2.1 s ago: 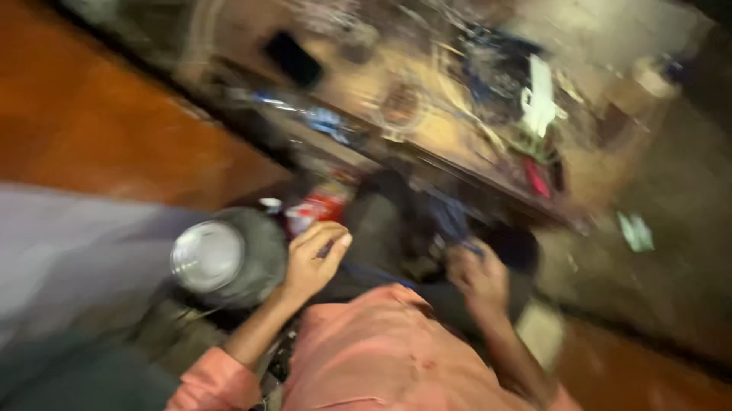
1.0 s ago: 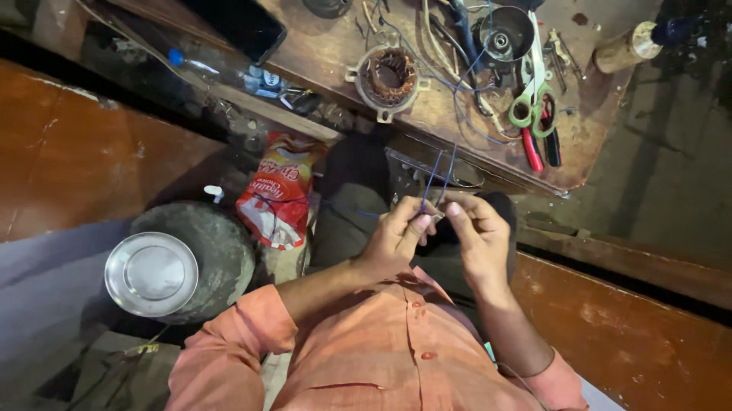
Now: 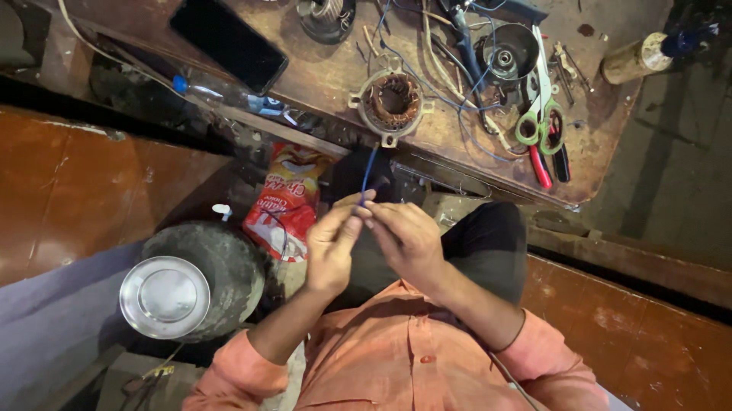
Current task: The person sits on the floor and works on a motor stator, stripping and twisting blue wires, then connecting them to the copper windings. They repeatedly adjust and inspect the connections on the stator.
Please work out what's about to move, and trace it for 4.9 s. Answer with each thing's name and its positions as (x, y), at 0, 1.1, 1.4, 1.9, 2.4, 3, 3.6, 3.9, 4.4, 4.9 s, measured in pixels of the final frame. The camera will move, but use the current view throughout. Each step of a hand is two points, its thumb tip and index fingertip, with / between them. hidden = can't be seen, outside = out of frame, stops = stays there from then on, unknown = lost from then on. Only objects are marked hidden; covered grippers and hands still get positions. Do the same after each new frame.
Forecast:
blue two-lead test wire: (364, 200) (322, 194) (325, 196) (327, 193) (329, 193) (320, 195) (322, 205) (282, 225) (293, 217) (304, 198)
left hand: (357, 219)/(368, 212) (307, 199)/(315, 191) (312, 198)/(321, 189) (313, 194)/(322, 185) (315, 195)/(324, 186) (307, 196)/(317, 187) (306, 211)/(315, 201) (269, 231)/(279, 219) (279, 226)/(287, 214) (288, 205)/(297, 195)
right hand: (371, 224)/(372, 208) (447, 145)/(456, 91) (431, 136)/(436, 109) (411, 158)/(415, 153) (428, 124)/(434, 118) (439, 75)/(431, 70) (389, 95)/(357, 77) (388, 90)/(383, 85) (393, 88)/(394, 75) unknown

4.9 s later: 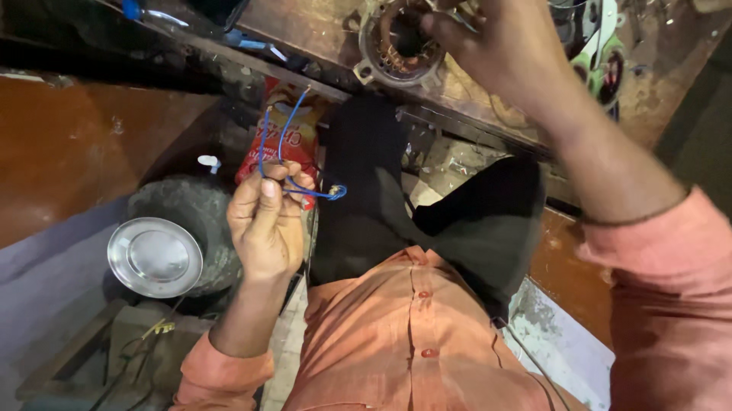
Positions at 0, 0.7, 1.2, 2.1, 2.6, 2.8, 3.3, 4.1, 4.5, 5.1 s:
blue two-lead test wire: (286, 177) (297, 176) (397, 194) (384, 180) (382, 177) (380, 176) (380, 180) (372, 169) (369, 167) (366, 157)
left hand: (267, 185)/(277, 172) (280, 186)/(292, 173) (383, 220)/(394, 212) (363, 161)/(364, 156) (355, 153)/(359, 152) (356, 154)/(360, 153) (364, 149)/(365, 153) (348, 129)/(351, 131) (342, 121)/(348, 123) (316, 96)/(327, 106)

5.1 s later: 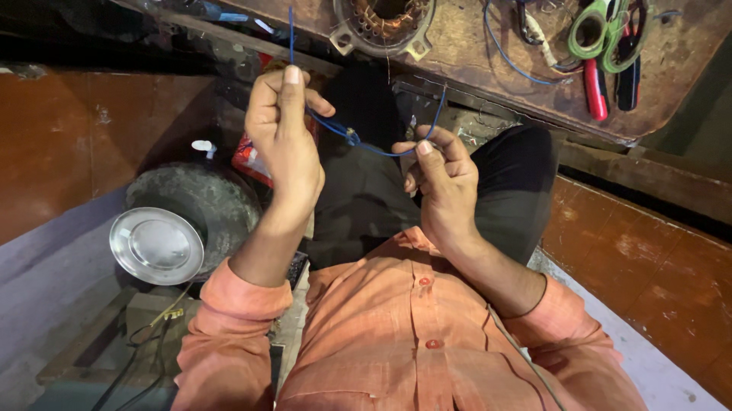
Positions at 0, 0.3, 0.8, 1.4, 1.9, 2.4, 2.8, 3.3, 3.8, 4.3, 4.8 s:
blue two-lead test wire: (351, 137) (352, 135) (356, 137) (355, 136) (356, 137) (361, 137) (357, 138) (346, 143) (343, 140) (319, 177) (232, 173)
left hand: (290, 71)/(304, 82) (292, 67)/(307, 78) (292, 70)/(308, 80) (292, 69)/(307, 79) (291, 70)/(307, 81) (294, 70)/(309, 81) (295, 70)/(308, 80) (296, 71)/(310, 83) (289, 74)/(304, 83) (290, 151)/(305, 155) (172, 153)/(205, 152)
right hand: (426, 145)/(422, 133) (427, 145)/(422, 132) (431, 149)/(427, 135) (431, 147)/(426, 136) (430, 147)/(425, 136) (436, 149)/(431, 137) (432, 148)/(427, 136) (397, 159)/(391, 138) (396, 150)/(388, 132) (338, 192)/(331, 180) (365, 78)/(374, 10)

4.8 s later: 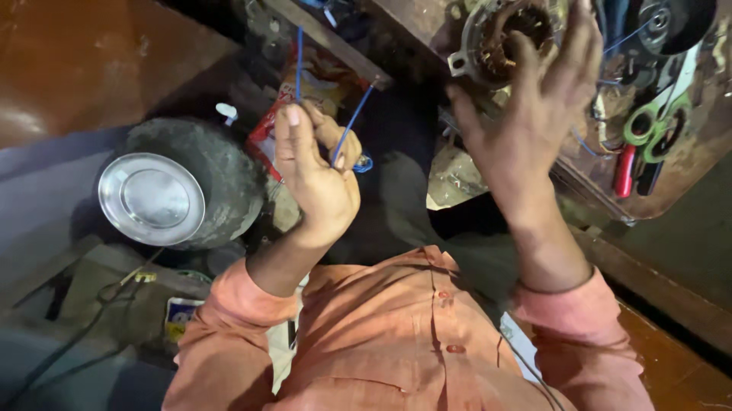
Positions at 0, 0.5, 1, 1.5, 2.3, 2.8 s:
blue two-lead test wire: (337, 151) (310, 161) (351, 218) outside outside outside
motor stator with copper windings: (510, 43) (552, 111) (728, 356) (727, 390) (663, 334) (671, 311)
left hand: (291, 114)/(318, 123) (263, 136)/(294, 144) (309, 215)/(343, 203) outside (567, 380)/outside outside
right hand: (471, 102)/(514, 49) (524, 177)/(580, 127) outside outside (607, 401)/(712, 390) (607, 364)/(716, 369)

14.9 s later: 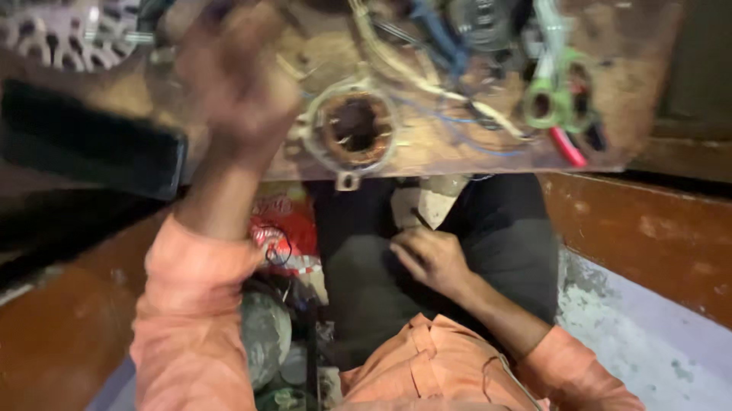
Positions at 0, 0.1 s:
right hand: (380, 239)/(384, 231) (397, 264)/(403, 254)

